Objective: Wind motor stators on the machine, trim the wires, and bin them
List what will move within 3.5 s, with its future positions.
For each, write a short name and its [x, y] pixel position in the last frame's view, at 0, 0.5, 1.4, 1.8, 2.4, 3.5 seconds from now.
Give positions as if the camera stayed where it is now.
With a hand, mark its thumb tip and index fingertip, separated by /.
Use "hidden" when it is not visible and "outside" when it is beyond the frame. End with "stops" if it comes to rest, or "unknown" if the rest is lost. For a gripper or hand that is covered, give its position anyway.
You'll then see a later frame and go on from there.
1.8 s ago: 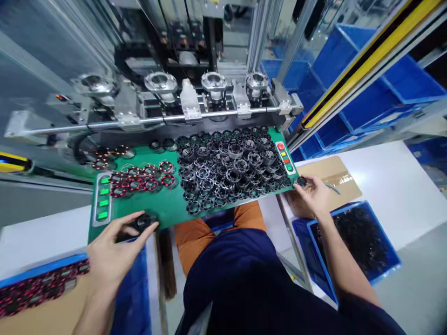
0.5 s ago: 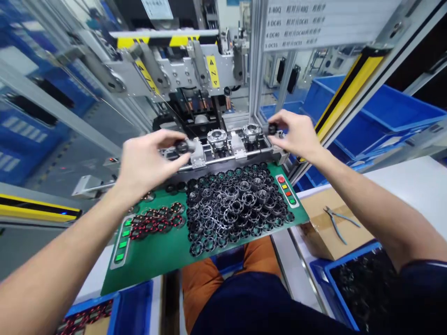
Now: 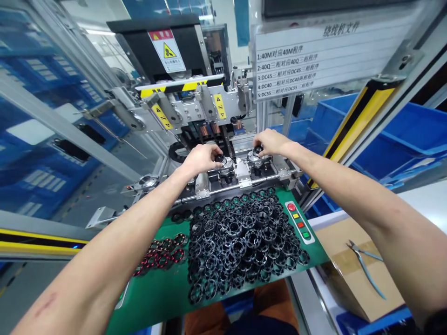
left hand: [221, 165]/[221, 156] [222, 163]/[224, 157] [219, 167]/[214, 154] [129, 261]/[130, 244] [197, 279]/[194, 278] [148, 311]/[142, 288]
right hand: [259, 156]/[255, 148] [253, 154]/[253, 148] [257, 165]/[257, 155] [219, 189]/[217, 179] [206, 273]/[212, 272] [323, 258]/[335, 242]

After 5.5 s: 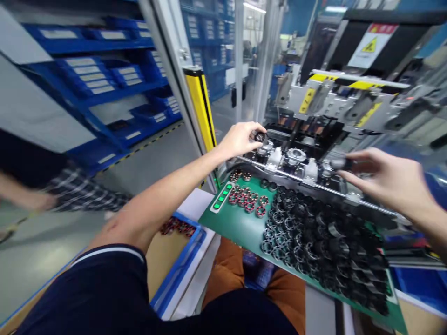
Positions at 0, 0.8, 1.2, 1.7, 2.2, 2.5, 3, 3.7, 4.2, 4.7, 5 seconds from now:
bare black stator core: [259, 137] [266, 136] [265, 139] [264, 144] [263, 149] [266, 146] [266, 146] [266, 146] hidden hidden hidden
stator with red windings: [261, 211] [261, 211] [261, 211] [261, 211] [261, 211] [261, 211] [261, 211] [260, 211] [250, 292] [276, 308] [279, 304]
left hand: [261, 146]/[266, 136] [262, 145]/[271, 140] [265, 147]/[272, 139] [268, 153]/[270, 139] [266, 153]/[270, 143] [267, 152]/[270, 143] [261, 155]/[260, 144] [268, 217]/[264, 216] [255, 309]/[248, 277] [268, 323]/[265, 310] [264, 312]/[265, 316]

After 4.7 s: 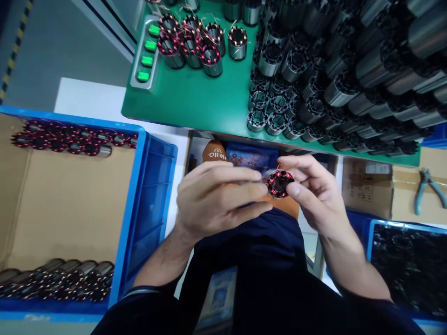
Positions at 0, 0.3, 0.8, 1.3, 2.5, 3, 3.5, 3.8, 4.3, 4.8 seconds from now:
stator with red windings: [279, 183] [283, 178] [281, 180] [289, 190] [280, 194] [285, 181] [283, 185] [287, 191] [290, 186] [292, 204]
left hand: [271, 201]/[265, 187] [262, 192]/[265, 195] [276, 190]/[269, 175] [275, 179]/[272, 180] [289, 198]/[293, 181] [300, 185]/[301, 168] [304, 188]/[297, 173] [296, 186]/[298, 178] [286, 175]/[284, 188] [300, 214]/[305, 201]
right hand: [283, 189]/[281, 163] [287, 185]/[287, 161] [279, 191]/[288, 164] [291, 201]/[290, 169] [295, 182]/[301, 178] [292, 193]/[298, 188] [293, 185]/[294, 177] [291, 184]/[294, 181] [303, 195]/[307, 195] [333, 222]/[327, 202]

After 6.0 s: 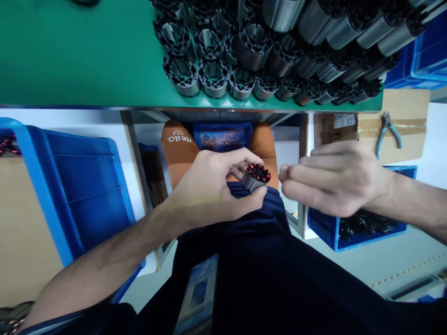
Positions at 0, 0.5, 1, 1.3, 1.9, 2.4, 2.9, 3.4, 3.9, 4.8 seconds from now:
stator with red windings: [256, 177] [265, 186] [261, 189] [240, 181] [125, 109] [128, 46] stops
stator with copper windings: outside outside outside outside outside outside outside [261, 155] [265, 146] [253, 166]
left hand: [259, 185]/[268, 173] [270, 190]/[281, 190] [253, 192]/[268, 202] [242, 185]/[253, 174] [148, 119]/[137, 110] outside unknown
right hand: [272, 195]/[302, 191] [272, 204]/[281, 202] [276, 200]/[274, 199] [272, 199]/[288, 190] [273, 175]/[279, 174] [261, 182]/[263, 189] [269, 206]/[264, 182] [269, 145]/[247, 132] [256, 156]/[252, 119] [249, 177]/[238, 139]

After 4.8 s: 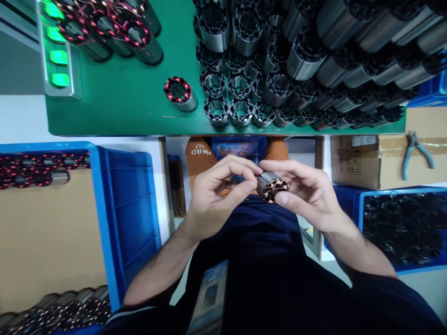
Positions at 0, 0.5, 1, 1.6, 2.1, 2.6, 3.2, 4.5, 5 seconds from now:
stator with copper windings: [272, 187] [261, 193] [258, 189] [262, 185] [264, 185] [258, 193] [258, 189] [263, 197] [264, 197]
left hand: [259, 179]/[255, 185] [273, 210]/[262, 167] [266, 202]/[248, 163] [272, 189]/[267, 137] [273, 190]/[269, 141] [268, 201]/[246, 160] [266, 197]/[258, 156] [272, 203]/[268, 167] unknown
right hand: [270, 201]/[262, 167] [261, 210]/[265, 153] [272, 193]/[280, 191] [275, 193]/[271, 189] [280, 180]/[281, 184] [272, 198]/[274, 194] [275, 193]/[277, 186] [277, 197]/[283, 201] [285, 188]/[296, 194]

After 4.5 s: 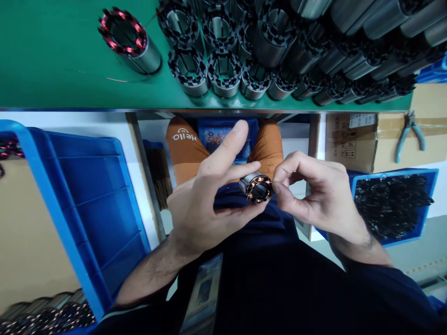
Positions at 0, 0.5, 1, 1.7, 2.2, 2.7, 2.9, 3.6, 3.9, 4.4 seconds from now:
stator with copper windings: [256, 187] [258, 188] [259, 188] [249, 182] [246, 193] [249, 199] [251, 186] [269, 189] [257, 192] [275, 206]
right hand: [273, 186]/[280, 191] [283, 175]/[296, 182] [261, 201]/[272, 178] [264, 189]/[270, 185] [259, 188]/[254, 175] [259, 199]/[261, 194] [269, 198]/[269, 196] [284, 205]/[282, 208] [282, 208]/[304, 210] [284, 220]/[283, 219]

